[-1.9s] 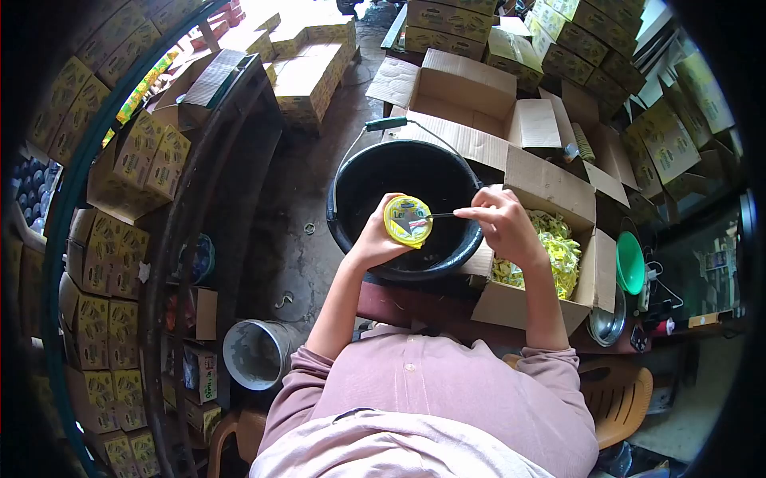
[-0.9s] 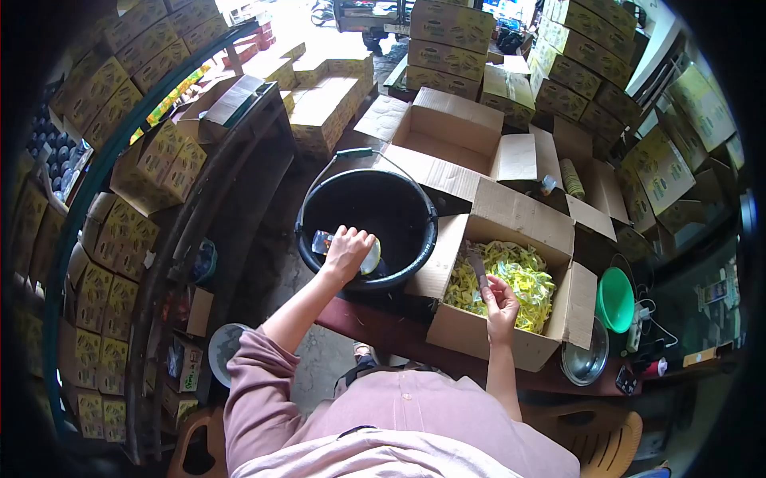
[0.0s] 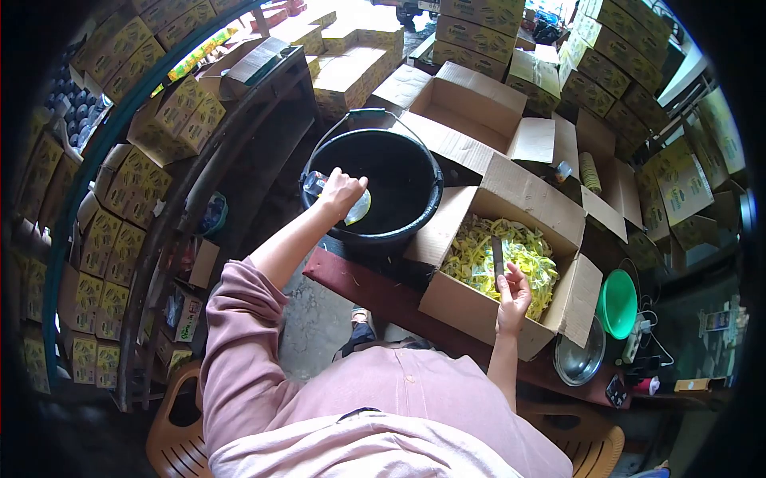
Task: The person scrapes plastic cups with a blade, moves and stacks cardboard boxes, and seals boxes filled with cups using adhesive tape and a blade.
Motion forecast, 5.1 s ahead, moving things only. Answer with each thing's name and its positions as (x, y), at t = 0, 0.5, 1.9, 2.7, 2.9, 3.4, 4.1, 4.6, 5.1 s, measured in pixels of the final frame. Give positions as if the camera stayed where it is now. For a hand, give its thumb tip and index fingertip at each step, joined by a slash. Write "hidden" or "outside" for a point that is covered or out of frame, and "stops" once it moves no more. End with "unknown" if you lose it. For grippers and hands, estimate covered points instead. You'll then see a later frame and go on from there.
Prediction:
clear plastic cup with yellow rim: (354, 204) (354, 189) (374, 194) (369, 202) (337, 201) (374, 199) (372, 190) (366, 199) (387, 176)
flat metal blade: (498, 259) (496, 258) hidden (426, 166) (398, 173) (464, 212) (491, 260) (492, 251) (446, 190)
left hand: (341, 206)/(357, 186) (341, 188)/(357, 168) (374, 206)/(360, 187) (366, 213)/(353, 195) (371, 214)/(360, 197) (373, 211)/(357, 192) (376, 201)/(359, 179) (369, 213)/(352, 196) (401, 195)/(385, 161)
right hand: (501, 277)/(508, 264) (500, 275)/(506, 263) (489, 231)/(491, 207) (418, 191)/(428, 164) (400, 200)/(411, 172) (461, 231)/(467, 215) (487, 281)/(494, 267) (490, 271)/(494, 259) (449, 203)/(451, 196)

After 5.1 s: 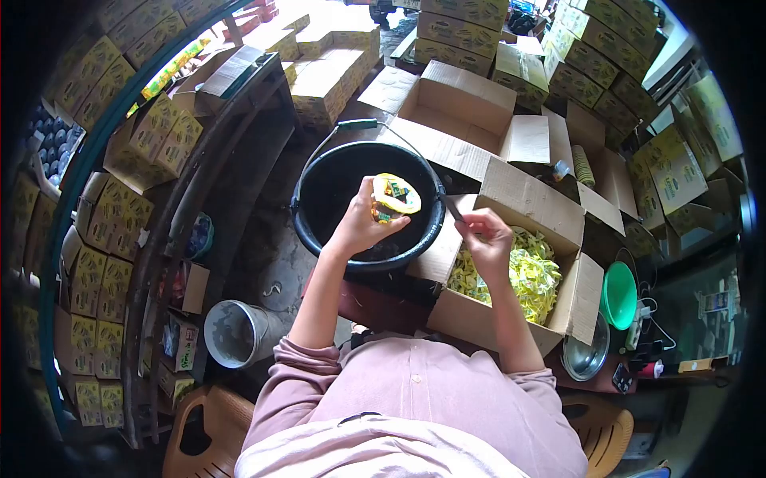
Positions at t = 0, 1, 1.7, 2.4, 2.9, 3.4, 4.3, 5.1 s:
clear plastic cup with yellow rim: (390, 200) (389, 191) (393, 188) (401, 198) (402, 201) (403, 209) (430, 192) (555, 279)
flat metal blade: (455, 212) (421, 190) (415, 192) (418, 191) (418, 191) (422, 197) hidden (570, 279)
left hand: (407, 220)/(386, 183) (400, 210)/(384, 169) (401, 207)/(391, 173) (413, 218)/(408, 184) (415, 222)/(416, 196) (413, 234)/(420, 210) (443, 215)/(431, 174) (557, 299)/(562, 270)
right hand: (459, 225)/(461, 217) (447, 204)/(440, 192) (442, 205)/(436, 192) (446, 193)/(424, 170) (439, 198)/(424, 167) (438, 199)/(421, 172) (461, 192)/(449, 158) (576, 283)/(587, 261)

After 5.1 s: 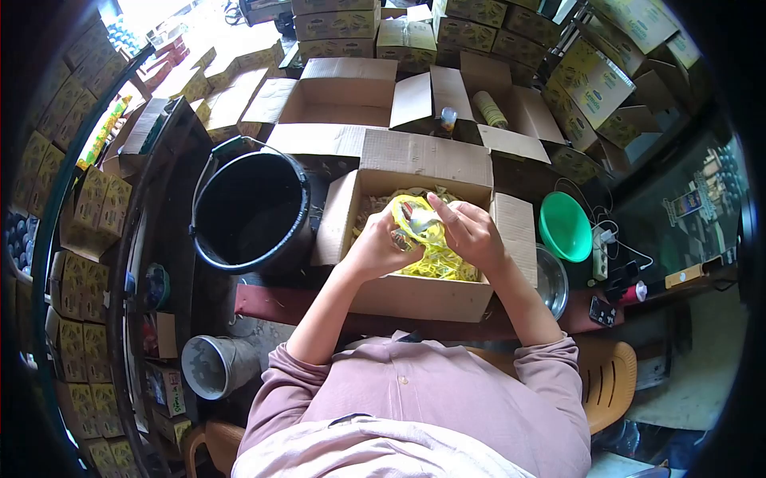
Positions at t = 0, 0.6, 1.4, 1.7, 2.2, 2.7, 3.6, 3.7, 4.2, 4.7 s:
clear plastic cup with yellow rim: (413, 225) (462, 237) (463, 213) (463, 227) (462, 233) (462, 242) (396, 209) (406, 207) (438, 202) (454, 211)
flat metal blade: (426, 219) (477, 213) (481, 207) (482, 215) (476, 215) (468, 220) (464, 228) (465, 220) (484, 200) (487, 203)
left hand: (422, 246)/(419, 213) (464, 255)/(479, 241) (470, 234)/(464, 200) (473, 251)/(477, 223) (463, 257)/(480, 245) (439, 256)/(477, 259) (403, 228)/(405, 187) (418, 225)/(410, 180) (458, 224)/(428, 170) (478, 236)/(455, 186)
right hand: (444, 222)/(433, 192) (485, 213)/(483, 186) (480, 205)/(479, 175) (481, 209)/(481, 180) (480, 214)/(480, 190) (475, 218)/(474, 198) (480, 230)/(464, 208) (478, 231)/(471, 218) (481, 215)/(485, 205) (483, 218)/(492, 206)

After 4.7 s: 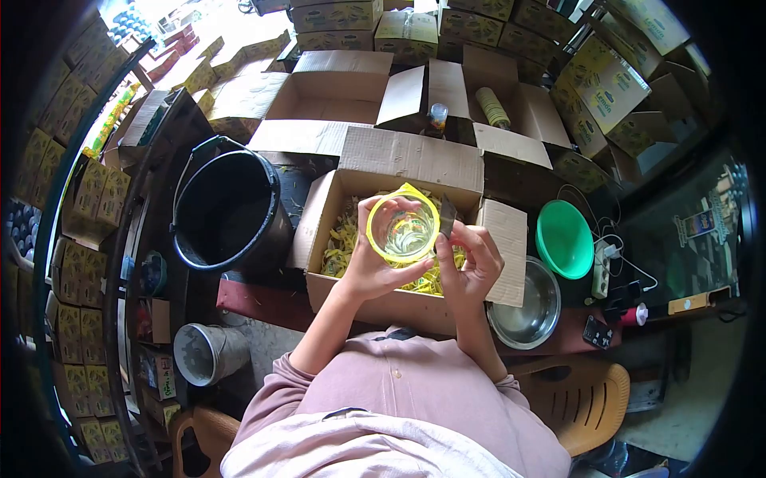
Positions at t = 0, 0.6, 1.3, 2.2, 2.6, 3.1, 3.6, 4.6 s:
clear plastic cup with yellow rim: (402, 229) (400, 229) (408, 238) (404, 237) (407, 240) (407, 242) (404, 240) (411, 245)
left hand: (431, 260)/(405, 201) (423, 249)/(387, 198) (426, 261)/(401, 202) (421, 263)/(405, 206) (421, 268)/(404, 207) (422, 270)/(413, 214) (427, 270)/(419, 217) (424, 279)/(417, 213)
right hand: (441, 238)/(451, 225) (439, 246)/(448, 238) (449, 238)/(458, 230) (447, 244)/(454, 238) (445, 241)/(450, 234) (445, 246)/(451, 240) (447, 251)/(458, 246) (450, 243)/(457, 236)

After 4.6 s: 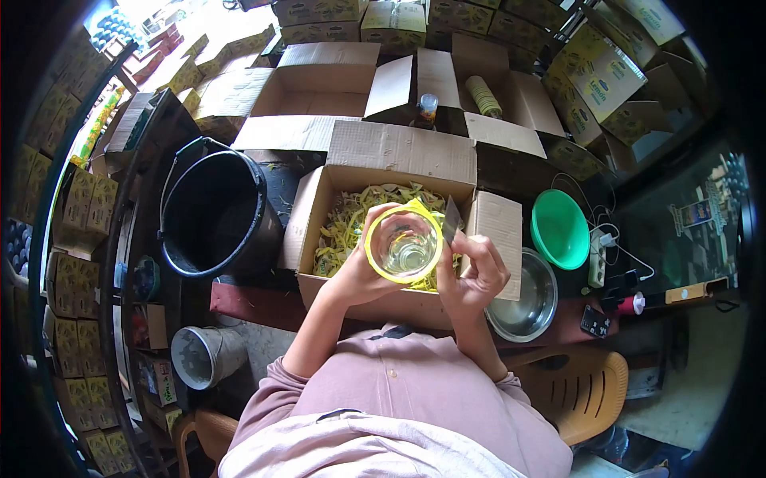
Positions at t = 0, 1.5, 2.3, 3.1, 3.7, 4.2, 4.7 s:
clear plastic cup with yellow rim: (403, 246) (401, 251) (402, 253) (402, 260) (405, 255) (389, 234) (398, 239)
flat metal blade: (451, 221) (444, 244) (447, 246) (443, 244) (440, 229) (441, 239) (442, 235)
left hand: (418, 281)/(409, 213) (415, 287)/(410, 221) (411, 289)/(406, 214) (405, 297)/(410, 225) (419, 289)/(413, 219) (407, 264)/(391, 207) (412, 272)/(399, 211)
right hand: (444, 243)/(452, 237) (439, 260)/(445, 257) (440, 261)/(448, 258) (442, 260)/(447, 255) (440, 249)/(443, 240) (437, 258)/(442, 251) (437, 257)/(444, 249)

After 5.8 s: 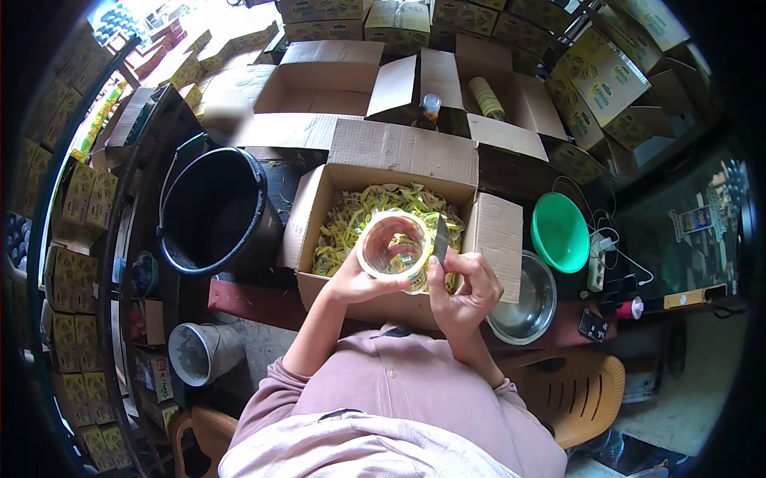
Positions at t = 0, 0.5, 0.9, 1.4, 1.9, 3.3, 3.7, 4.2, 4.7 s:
left hand: (409, 284)/(406, 217) (411, 286)/(408, 225) (407, 293)/(408, 229) (406, 296)/(408, 228) (398, 297)/(402, 220) (415, 271)/(406, 213) (416, 266)/(405, 210) (418, 269)/(406, 214) (418, 274)/(412, 216)

